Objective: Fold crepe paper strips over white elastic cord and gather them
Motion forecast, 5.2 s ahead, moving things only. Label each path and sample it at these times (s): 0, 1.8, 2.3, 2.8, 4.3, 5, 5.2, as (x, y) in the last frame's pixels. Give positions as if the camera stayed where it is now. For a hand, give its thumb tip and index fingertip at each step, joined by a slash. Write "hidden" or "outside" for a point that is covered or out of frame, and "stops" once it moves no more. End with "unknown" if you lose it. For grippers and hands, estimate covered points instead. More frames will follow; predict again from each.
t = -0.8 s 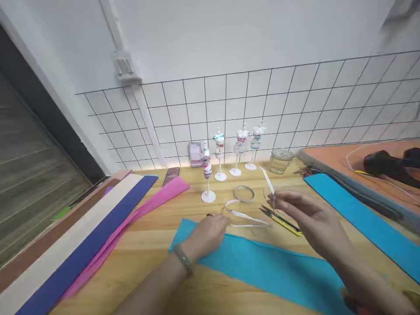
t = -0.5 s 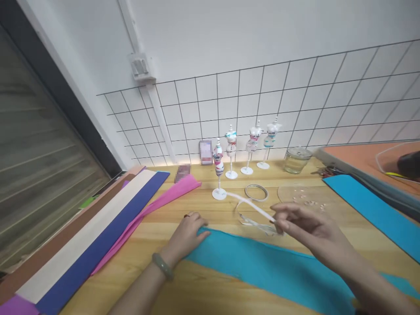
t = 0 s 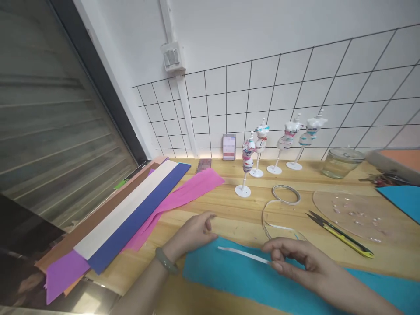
turquoise crepe paper strip: (276, 287) (273, 260) stops
flat white cord: (253, 256) (248, 279) (247, 284) (233, 283) (225, 283) stops
left hand: (216, 235)/(217, 219) (205, 262)/(215, 273) (210, 279)/(211, 288) (198, 274)/(197, 285) (188, 273)/(187, 285) stops

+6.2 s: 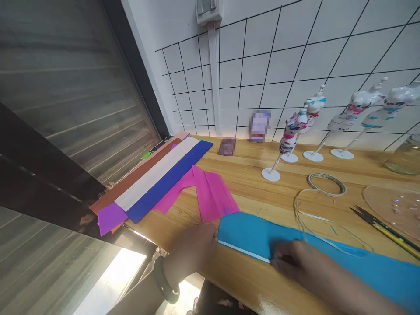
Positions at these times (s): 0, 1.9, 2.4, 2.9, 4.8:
flat white cord: (247, 253) (261, 255) (267, 257) (298, 264) (372, 310)
thin white cord roll: (326, 185) (326, 185) (326, 185) (326, 185) outside
left hand: (212, 237)/(209, 247) (276, 296)/(266, 260) (276, 295)/(265, 259) (276, 290)/(269, 258) (268, 283)/(274, 260)

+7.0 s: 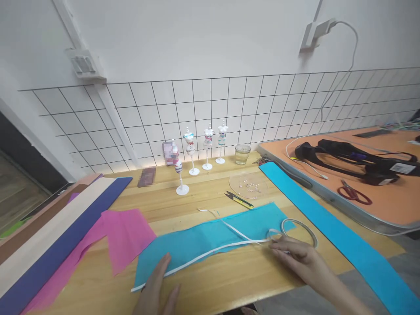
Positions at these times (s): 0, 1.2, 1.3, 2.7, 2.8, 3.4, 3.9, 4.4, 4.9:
flat white cord: (230, 245) (229, 246) (228, 246) (229, 256) (227, 255) (230, 260) stops
left hand: (169, 283)/(170, 255) (212, 212)/(213, 217) (210, 212)/(214, 214) (164, 291)/(160, 284) (164, 290)/(160, 285) (159, 287)/(156, 280) stops
right hand: (276, 251)/(270, 254) (280, 258)/(281, 265) (283, 256)/(283, 264) (318, 233)/(303, 219) (317, 229)/(302, 218) (320, 234)/(309, 220) (318, 237)/(311, 219) (318, 230)/(302, 219) (319, 232)/(306, 218)

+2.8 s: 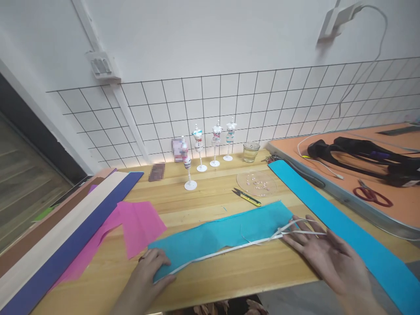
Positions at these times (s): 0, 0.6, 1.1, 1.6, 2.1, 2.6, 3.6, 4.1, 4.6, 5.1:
left hand: (173, 274)/(170, 269) (170, 271)/(166, 265) (169, 269)/(166, 263) (170, 268)/(166, 263) stops
right hand: (327, 227)/(311, 216) (329, 232)/(319, 218) (327, 235)/(321, 217) (328, 228)/(311, 217) (329, 230)/(316, 216) (325, 237)/(327, 222) (316, 237)/(318, 217) (329, 241)/(326, 239) (333, 241)/(324, 232) (343, 239)/(325, 229)

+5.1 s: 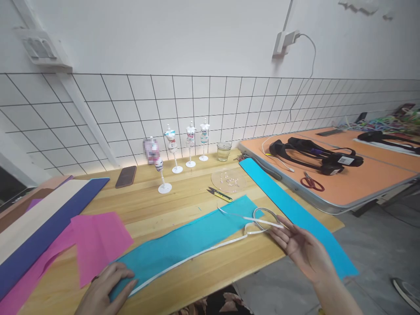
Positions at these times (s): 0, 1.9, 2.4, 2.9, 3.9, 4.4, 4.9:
turquoise crepe paper strip: (194, 237) (194, 237) (194, 237) (194, 237) (194, 237) (190, 241) (181, 245)
flat white cord: (205, 250) (202, 254) (201, 252) (197, 250) (191, 262) (189, 262) (185, 267)
left hand: (136, 282)/(133, 280) (134, 284)/(132, 282) (132, 284)/(132, 282) (129, 282)/(131, 283) (126, 287)/(127, 288) (115, 288)/(122, 286) outside

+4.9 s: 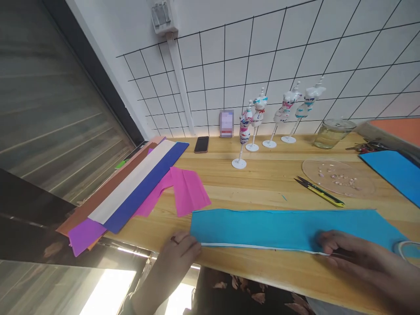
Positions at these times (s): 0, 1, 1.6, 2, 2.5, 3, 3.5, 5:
flat white cord: (276, 249) (270, 245) (268, 245) (267, 244) (269, 245) (274, 247) (256, 245) (327, 248)
left hand: (198, 249)/(203, 251) (193, 246)/(200, 246) (195, 243)/(200, 245) (193, 245)/(199, 245) (194, 245)/(200, 245) (248, 255)/(247, 245) (331, 290)/(314, 248) (326, 280)/(315, 248)

